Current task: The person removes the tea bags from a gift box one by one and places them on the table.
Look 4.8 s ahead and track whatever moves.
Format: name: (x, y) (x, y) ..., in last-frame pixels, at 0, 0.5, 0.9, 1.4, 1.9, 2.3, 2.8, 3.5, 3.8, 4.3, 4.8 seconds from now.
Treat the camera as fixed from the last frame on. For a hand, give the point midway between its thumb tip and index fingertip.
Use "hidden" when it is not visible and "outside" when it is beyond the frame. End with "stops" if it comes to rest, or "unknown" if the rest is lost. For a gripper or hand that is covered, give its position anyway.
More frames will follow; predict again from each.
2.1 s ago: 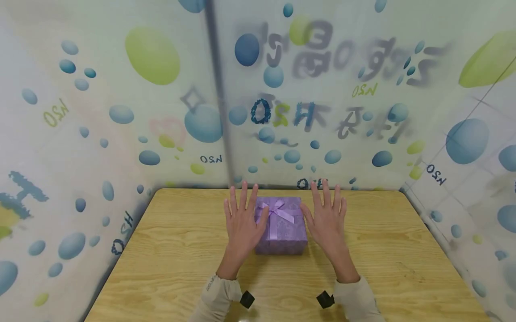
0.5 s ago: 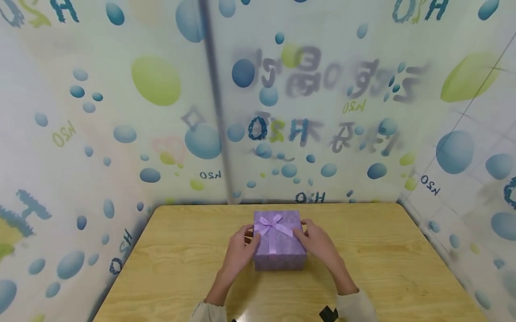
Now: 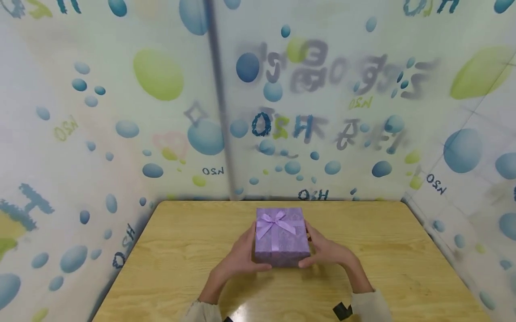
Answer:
purple gift box lid with ribbon bow: (281, 231) (281, 230) (283, 230) (284, 230) (283, 229) (284, 228) (281, 224) (257, 225) (243, 227) (224, 229) (209, 236)
left hand: (260, 239) (263, 238) (264, 236) (266, 236) (266, 239) (266, 236) (263, 234) (237, 237) (223, 239) (206, 243) (193, 250)
right hand: (293, 237) (291, 237) (292, 237) (291, 238) (291, 239) (293, 237) (294, 234) (271, 235) (258, 236) (241, 238) (224, 244)

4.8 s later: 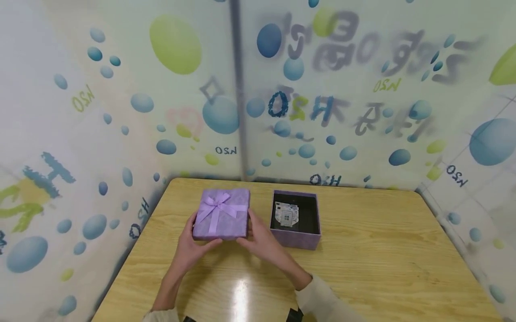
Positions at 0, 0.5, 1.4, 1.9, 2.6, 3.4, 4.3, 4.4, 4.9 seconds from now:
left hand: (206, 226) (206, 230) (220, 224) (262, 212) (285, 210) stops
right hand: (236, 222) (236, 230) (242, 250) (273, 283) (299, 211) (283, 222) (287, 216) (285, 218) (284, 211)

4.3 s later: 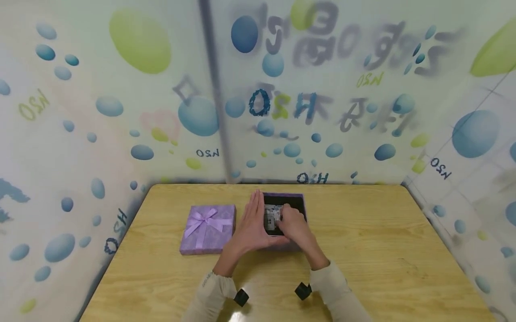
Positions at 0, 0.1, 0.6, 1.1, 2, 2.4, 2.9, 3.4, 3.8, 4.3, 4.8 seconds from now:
white and black tea bag packet: (273, 218) (273, 218) (272, 215) (273, 210) (299, 197) (309, 196) (319, 193) (319, 197) (319, 202) stops
right hand: (274, 220) (273, 222) (271, 215) (275, 208) (304, 193) (313, 192) (325, 191) (325, 194) (324, 200) (327, 200) (335, 199)

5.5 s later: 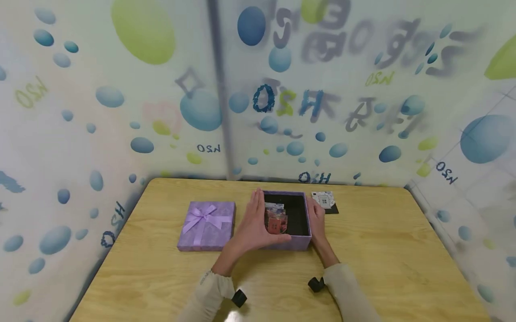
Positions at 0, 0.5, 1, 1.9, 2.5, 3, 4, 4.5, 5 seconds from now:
red and black tea bag packet: (277, 224) (277, 224) (277, 224) (277, 224) (277, 224) (277, 224) (268, 223) (268, 220) (269, 217)
right hand: (301, 198) (297, 198) (276, 197) (270, 222) (270, 223) (270, 224) (268, 221) (264, 215) (262, 211)

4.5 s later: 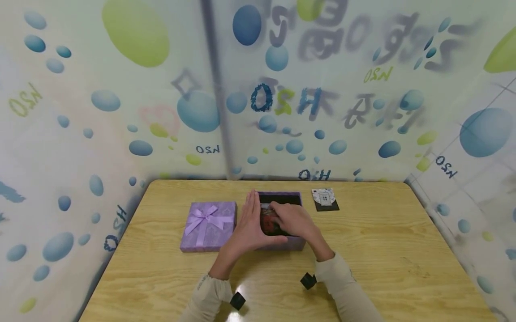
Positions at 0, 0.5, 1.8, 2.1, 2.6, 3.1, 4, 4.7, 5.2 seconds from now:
red and black tea bag packet: (270, 222) (270, 220) (272, 216) (274, 214) (285, 207) (300, 199) (337, 187) (349, 192) (352, 197)
right hand: (265, 215) (263, 211) (272, 204) (274, 202) (286, 193) (302, 189) (337, 176) (352, 184) (356, 189)

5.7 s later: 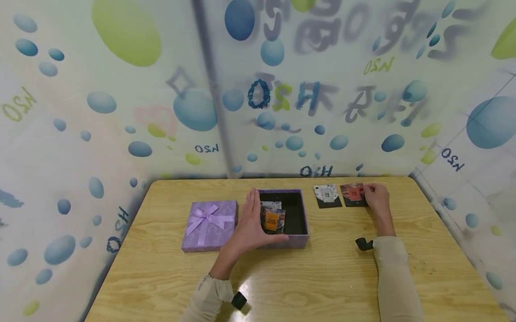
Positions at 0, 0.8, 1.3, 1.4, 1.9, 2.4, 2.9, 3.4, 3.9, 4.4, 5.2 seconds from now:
right hand: (361, 186) (357, 189) (356, 183) (354, 181) (336, 179) (322, 178) (301, 185) (280, 194) (270, 210) (271, 215) (274, 216)

